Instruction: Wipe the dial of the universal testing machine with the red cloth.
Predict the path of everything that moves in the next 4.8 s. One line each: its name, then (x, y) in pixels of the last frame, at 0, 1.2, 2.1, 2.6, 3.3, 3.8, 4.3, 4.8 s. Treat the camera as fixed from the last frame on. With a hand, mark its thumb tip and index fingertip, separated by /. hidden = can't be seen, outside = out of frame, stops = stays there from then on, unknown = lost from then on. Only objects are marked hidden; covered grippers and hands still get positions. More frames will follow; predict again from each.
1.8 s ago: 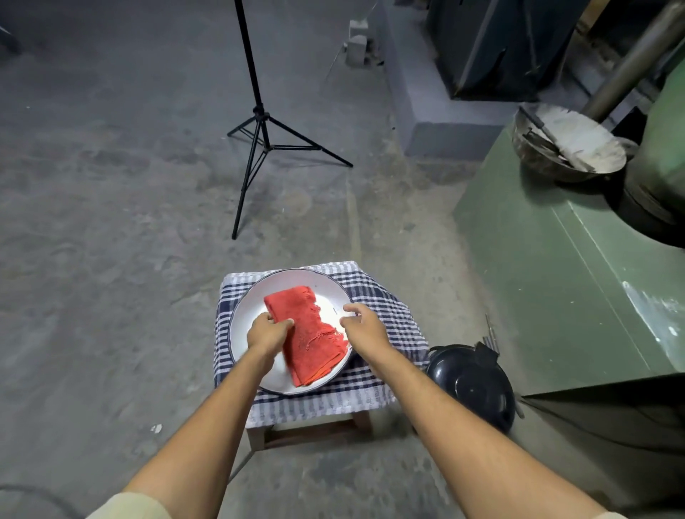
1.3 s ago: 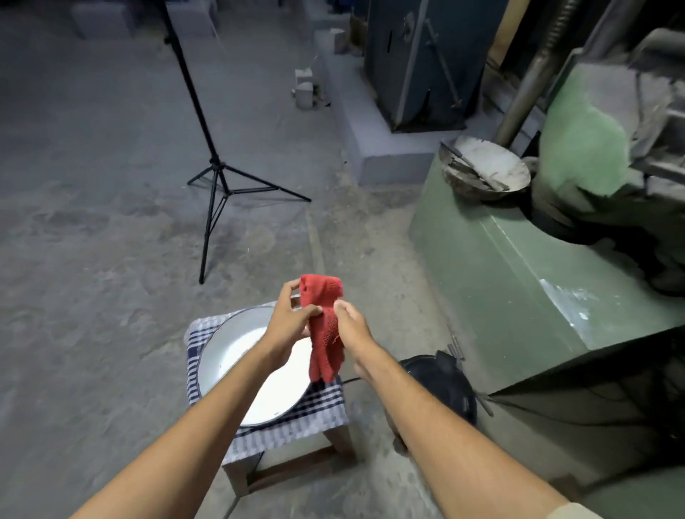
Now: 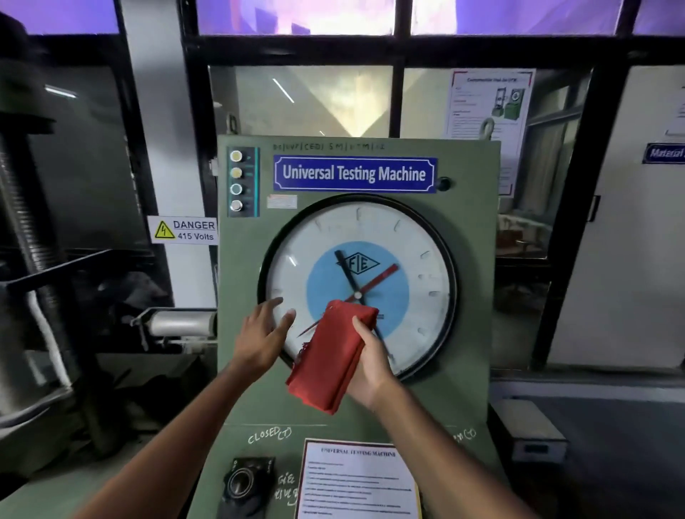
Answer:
red cloth: (330, 355) (400, 252) (345, 246) (344, 240) (378, 235) (416, 298) (416, 286) (354, 253)
left hand: (292, 312)/(282, 303) (298, 221)/(302, 202) (311, 251)/(299, 214) (313, 256)/(298, 214) (310, 246)/(298, 213) (311, 247)/(299, 213) (311, 247)/(299, 214) (298, 226)/(296, 205)
right hand: (348, 317)/(323, 329) (369, 236)/(399, 226) (326, 258)/(327, 230) (321, 252)/(319, 224) (358, 244)/(360, 216) (389, 301)/(402, 278) (395, 285)/(400, 260) (332, 261)/(333, 234)

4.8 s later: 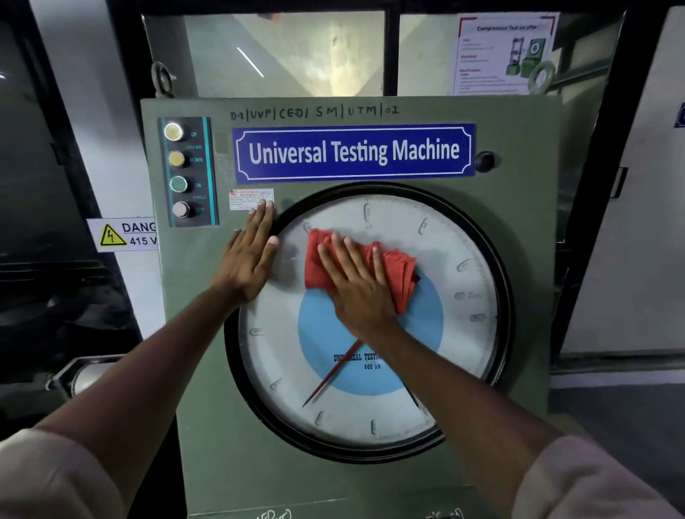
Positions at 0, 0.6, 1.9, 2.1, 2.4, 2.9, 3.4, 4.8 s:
red cloth: (360, 270) (329, 311) (455, 287) (463, 330) (459, 299) (408, 298) (485, 392) (417, 260)
left hand: (273, 239)/(268, 206) (278, 227)/(276, 197) (279, 225)/(277, 197) (279, 226)/(276, 197) (283, 228)/(273, 195) (287, 229)/(275, 196) (294, 229)/(275, 200) (304, 222)/(292, 191)
right hand: (328, 286)/(328, 246) (304, 334)/(294, 293) (437, 286)/(456, 258) (443, 326)/(468, 302) (433, 299)/(455, 266) (426, 236)/(417, 264) (439, 354)/(467, 324) (401, 241)/(409, 190)

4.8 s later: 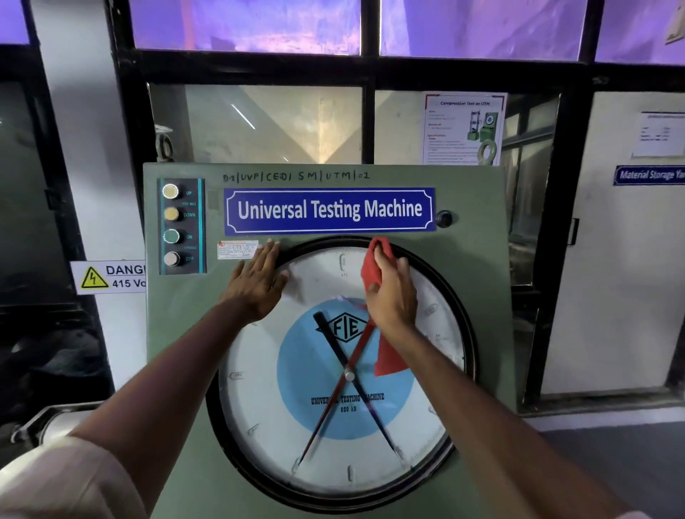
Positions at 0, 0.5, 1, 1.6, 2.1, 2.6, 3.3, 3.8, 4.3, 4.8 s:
red cloth: (385, 305) (368, 287) (343, 286) (327, 281) (293, 296) (271, 356) (266, 437) (274, 455) (294, 473) (342, 512)
left hand: (285, 271)/(276, 242) (279, 263)/(282, 241) (271, 260)/(283, 243) (244, 266)/(239, 235) (242, 269)/(237, 241) (249, 266)/(260, 243) (247, 278)/(251, 254) (245, 278)/(250, 255) (228, 312)/(221, 285) (243, 322)/(226, 289)
right hand: (371, 288)/(378, 244) (367, 287)/(364, 255) (344, 287)/(336, 263) (326, 289)/(313, 257) (292, 304)/(273, 281) (263, 365)/(243, 345) (250, 445)/(229, 418) (260, 464)/(237, 447) (268, 489)/(250, 482) outside/(301, 507)

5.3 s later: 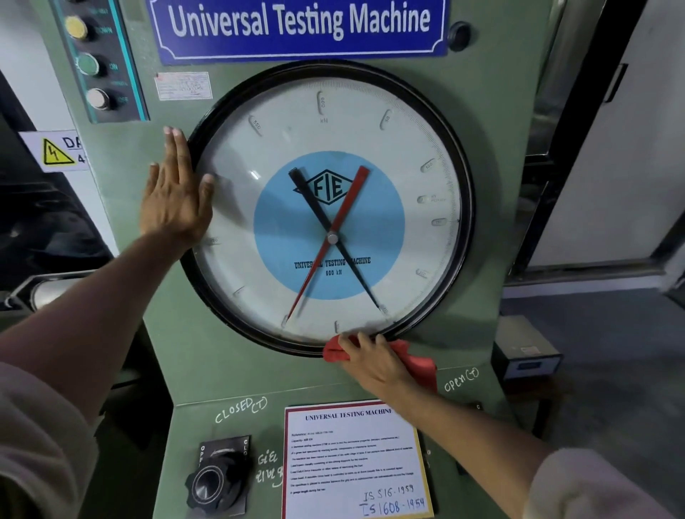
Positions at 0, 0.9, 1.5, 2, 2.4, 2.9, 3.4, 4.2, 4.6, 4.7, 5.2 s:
red cloth: (383, 360) (474, 321) (475, 290) (469, 253) (461, 226) (450, 199) (428, 172) (332, 128) (333, 132) (322, 125) (411, 152)
left hand: (208, 176)/(176, 136) (205, 174)/(176, 137) (214, 166)/(181, 130) (220, 154)/(188, 114) (230, 154)/(189, 107) (232, 155)/(191, 109) (230, 154)/(191, 108) (223, 153)/(192, 105) stops
right hand: (360, 363)/(347, 359) (455, 329)/(446, 324) (470, 290)/(459, 249) (464, 248)/(461, 205) (452, 220)/(454, 179) (440, 194)/(444, 155) (412, 171)/(417, 125) (325, 144)/(311, 94) (322, 144)/(313, 96) (316, 145)/(305, 97) (403, 157)/(393, 115)

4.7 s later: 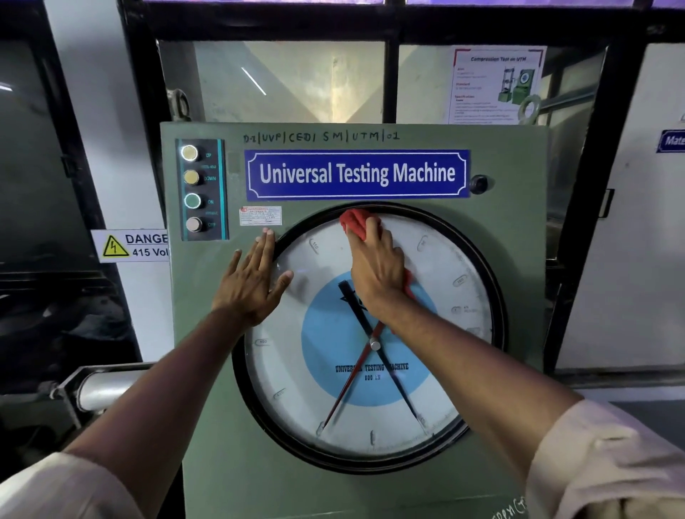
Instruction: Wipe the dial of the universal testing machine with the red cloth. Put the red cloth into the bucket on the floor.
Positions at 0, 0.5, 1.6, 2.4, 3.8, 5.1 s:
red cloth: (371, 248) (447, 272) (208, 364) hidden hidden outside
left hand: (288, 271)/(268, 233) (290, 271)/(268, 234) (11, 389)/outside unknown
right hand: (365, 264)/(359, 228) (440, 276)/(430, 242) (167, 306)/(164, 252) unknown

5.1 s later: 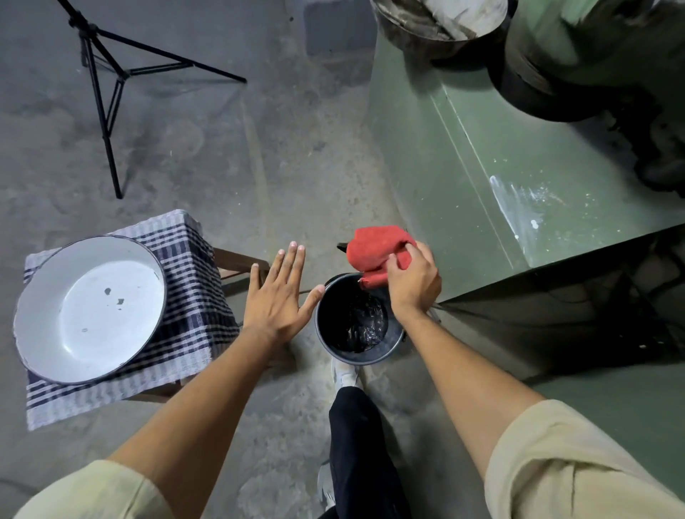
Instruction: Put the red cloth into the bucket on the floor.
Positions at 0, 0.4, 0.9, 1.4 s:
red cloth: (378, 253) (316, 347) (351, 303) (363, 338)
left hand: (320, 283)/(297, 246) (314, 273)/(291, 239) (311, 280)/(292, 246) (327, 280)/(303, 232)
right hand: (390, 259)/(401, 249) (330, 329)/(325, 329) (363, 323)/(354, 315) (375, 298)/(386, 255)

